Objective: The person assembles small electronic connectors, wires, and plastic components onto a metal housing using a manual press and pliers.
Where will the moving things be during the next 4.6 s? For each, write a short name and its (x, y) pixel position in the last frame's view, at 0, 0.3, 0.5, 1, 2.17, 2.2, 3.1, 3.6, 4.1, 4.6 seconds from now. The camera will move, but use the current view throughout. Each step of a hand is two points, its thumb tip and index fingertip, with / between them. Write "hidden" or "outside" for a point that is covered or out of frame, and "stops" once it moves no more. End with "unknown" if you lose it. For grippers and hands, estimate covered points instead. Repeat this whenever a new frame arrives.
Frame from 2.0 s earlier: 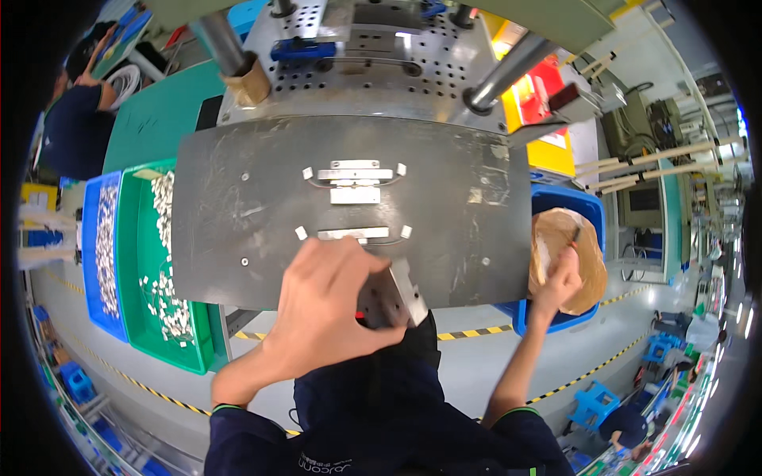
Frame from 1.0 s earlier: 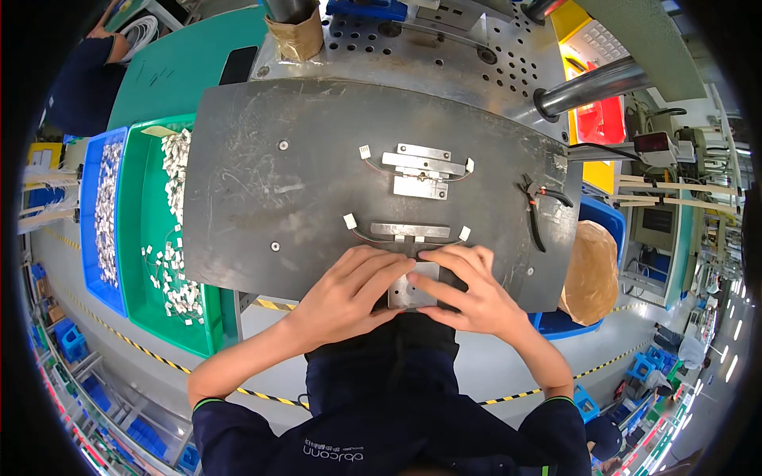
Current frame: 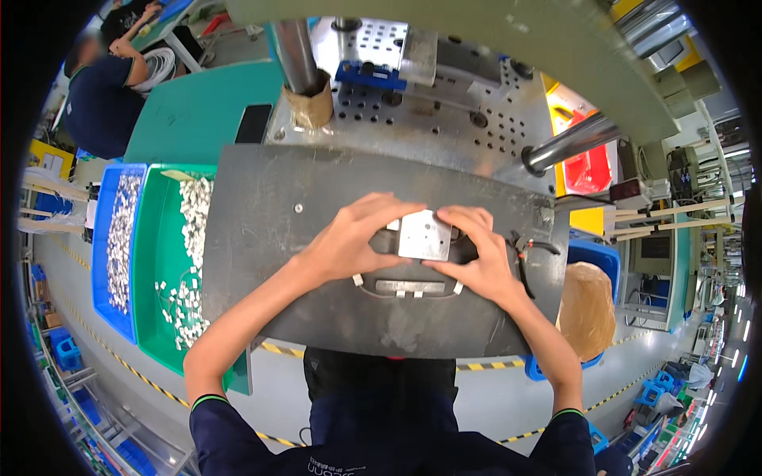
square steel upper mold block: (425, 236) (466, 134) hidden hidden hidden hidden hidden hidden hidden hidden
steel lower mold plate: (454, 172) (464, 155) hidden hidden hidden hidden hidden hidden hidden hidden
short wire with white connectors: (374, 294) (374, 294) (374, 294) (374, 294) (374, 294) (374, 294) (374, 294) (377, 306) (367, 375) (402, 341)
left hand: (405, 260)/(420, 207) (448, 166)/(461, 105) (468, 86)/(463, 48) (408, 213)/(412, 208) (394, 272)/(392, 261) (387, 304)/(384, 296) (301, 345)/(302, 349) (352, 307)/(355, 287) (371, 346)/(376, 339) (384, 298)/(394, 286)
right hand: (432, 265)/(440, 213) (467, 168)/(485, 124) (478, 87)/(491, 57) (459, 80)/(479, 65) (447, 200)/(451, 186) (453, 263)/(457, 254) (485, 349)/(479, 361) (369, 394)/(378, 389) (400, 359)/(405, 344) (408, 319)/(406, 313)

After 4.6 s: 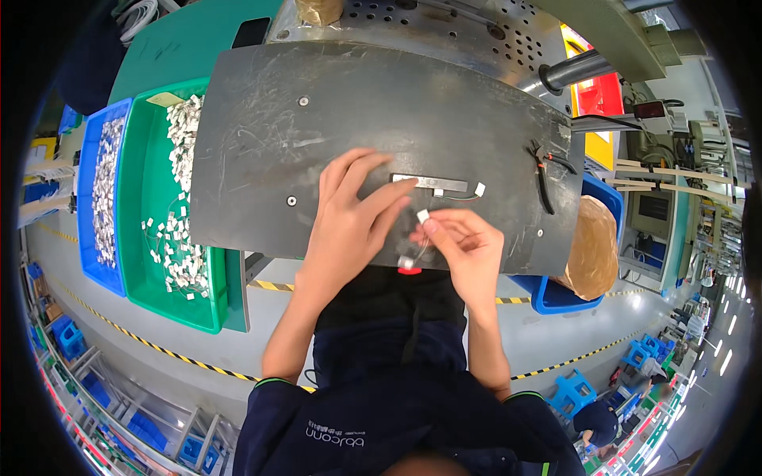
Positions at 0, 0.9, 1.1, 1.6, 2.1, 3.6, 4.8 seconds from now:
narrow steel connector bar: (430, 183) (433, 184) (433, 183) (430, 178) (431, 176) (433, 95) (435, 93)
short wire with white connectors: (421, 246) (418, 219) (419, 218) (424, 218) (425, 208) hidden (419, 102)
short wire with white connectors: (463, 198) (470, 187) (470, 196) (501, 182) (476, 178) hidden (449, 100)
left hand: (397, 201)/(410, 187) (411, 203)/(409, 190) (410, 203)/(410, 193) (413, 197)/(416, 187) (408, 201)/(411, 182) (426, 102)/(424, 90) (416, 106)/(412, 101)
right hand: (423, 227)/(421, 220) (494, 187)/(498, 171) (496, 204)/(494, 186) (487, 216)/(485, 209) (453, 185)/(454, 179) (439, 108)/(446, 97) (443, 114)/(448, 105)

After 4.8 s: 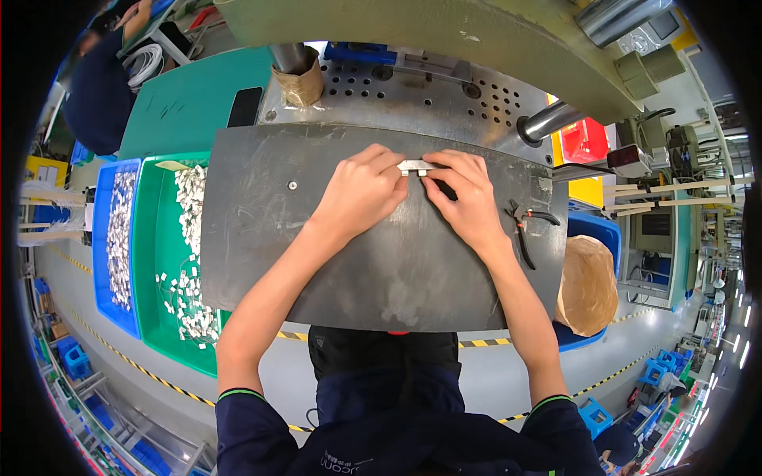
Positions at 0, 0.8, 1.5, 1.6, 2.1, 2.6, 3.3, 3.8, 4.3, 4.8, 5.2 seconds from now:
short wire with white connectors: (401, 174) (399, 171) (386, 173) (386, 175) (400, 169) (397, 167) (398, 167) (388, 170) (377, 174) stops
left hand: (400, 176)/(396, 171) (394, 176)/(394, 169) (381, 176)/(378, 169) (389, 179)/(385, 171) (399, 174)/(397, 166) (396, 173)/(392, 168) (395, 174)/(389, 168) (406, 219)/(406, 210) outside/(429, 472) outside (442, 327)/(472, 326)
right hand: (426, 181)/(430, 173) (428, 181)/(433, 173) (445, 182)/(452, 174) (440, 183)/(446, 174) (429, 179)/(433, 171) (423, 177)/(429, 171) stops

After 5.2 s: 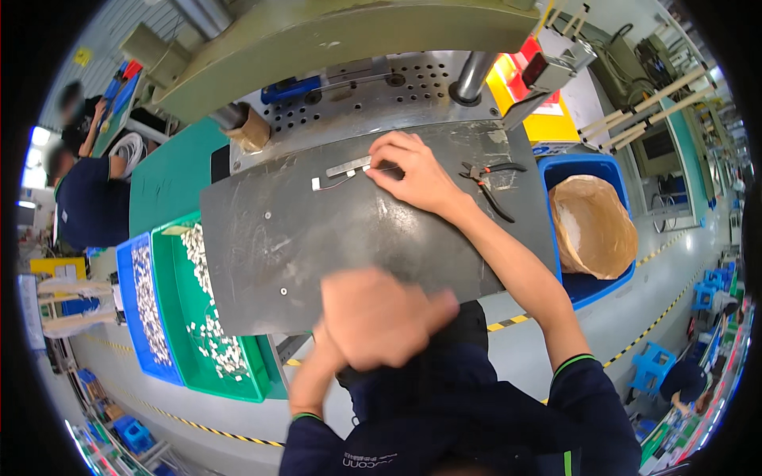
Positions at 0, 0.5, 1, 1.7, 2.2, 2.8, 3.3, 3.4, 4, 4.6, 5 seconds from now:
square steel upper mold block: hidden hidden hidden hidden (372, 213) (453, 126) (442, 131) stops
narrow steel connector bar: hidden hidden hidden hidden hidden (358, 179) (351, 181) (351, 181) (365, 237) stops
narrow steel connector bar: (354, 165) (354, 167) (356, 159) (354, 157) (354, 157) (354, 157) (354, 157) (354, 157) (354, 157) (359, 162) (362, 186)
short wire with white connectors: hidden hidden hidden hidden hidden (397, 178) (399, 202) (400, 208) (403, 241) stops
short wire with white connectors: (332, 186) (349, 179) (344, 166) (322, 175) (322, 175) (322, 175) (322, 175) (322, 175) (322, 175) (340, 170) (331, 202)
short wire with white connectors: (376, 170) (386, 170) (379, 154) (388, 155) (388, 155) (388, 155) (388, 155) (388, 155) (388, 155) (383, 159) (398, 180)
left hand: (408, 303)/(433, 295) (350, 176)/(346, 162) (361, 172)/(360, 159) (335, 163)/(326, 147) (351, 245)/(347, 204) (362, 220)/(345, 184) (335, 201)/(340, 180) (334, 200)/(340, 179) (348, 247)/(351, 236) (332, 170)/(340, 158) (352, 202)/(356, 183)
right hand: (369, 172)/(375, 166) (400, 152)/(399, 139) (381, 164)/(372, 145) (324, 44)/(333, 37) (375, 239)/(372, 189) (442, 148)/(462, 110) (391, 189)/(375, 171) (393, 183)/(377, 170) (409, 227)/(397, 217) (396, 151)/(381, 142) (394, 189)/(382, 174)

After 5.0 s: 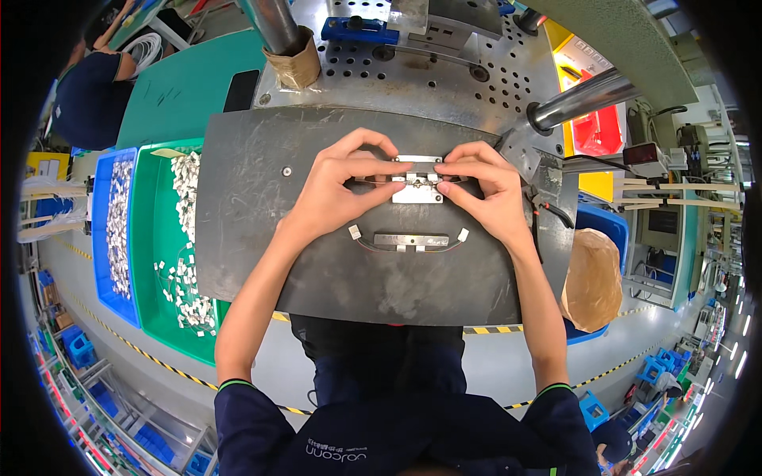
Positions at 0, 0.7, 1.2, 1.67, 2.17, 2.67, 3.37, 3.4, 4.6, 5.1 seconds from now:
square steel upper mold block: (520, 151) (520, 151) (520, 151) (520, 151) (516, 164) (529, 192) (510, 265) (505, 273) (406, 299) (422, 180)
black and orange cutting pliers: (543, 214) (543, 214) (543, 214) (543, 214) (539, 223) (529, 230) (546, 277) (566, 274) (537, 216) (537, 216)
left hand: (395, 185)/(409, 168) (390, 182)/(414, 165) (403, 177)/(404, 161) (394, 178)/(394, 163) (495, 168)/(519, 135) (517, 223)/(506, 178) (500, 283)/(485, 248) (489, 286)/(477, 252) (396, 317)/(404, 269) (412, 208)/(420, 149)
right hand: (442, 187)/(436, 167) (444, 183)/(433, 156) (428, 179)/(427, 166) (424, 196)/(421, 168) (518, 237)/(536, 216) (515, 248)/(495, 264) (528, 275)/(523, 275) (547, 274)/(538, 280) (421, 324)/(409, 300) (437, 215)/(429, 182)

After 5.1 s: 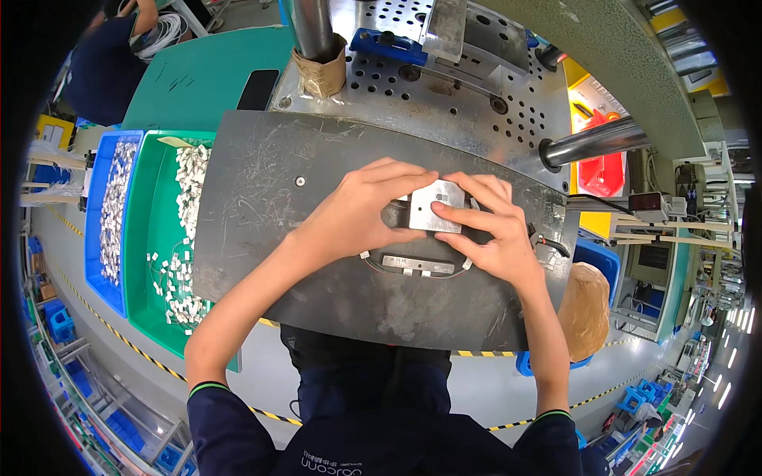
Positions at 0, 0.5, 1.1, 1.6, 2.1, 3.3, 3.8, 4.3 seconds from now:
short wire with white connectors: (380, 269) (380, 269) (380, 269) (380, 269) (380, 269) (380, 269) (381, 272) (377, 320)
left hand: (421, 231)/(436, 175) (425, 218)/(445, 167) (472, 73)/(474, 40) (411, 175)/(421, 172) (413, 172)/(420, 173) (297, 333)/(292, 332) (352, 265)/(354, 254) (370, 315)/(369, 307)
right hand: (444, 240)/(439, 207) (445, 226)/(458, 179) (491, 72)/(508, 46) (481, 57)/(501, 42) (479, 29)/(487, 29) (474, 353)/(473, 359) (422, 329)/(414, 335) (386, 325)/(385, 302)

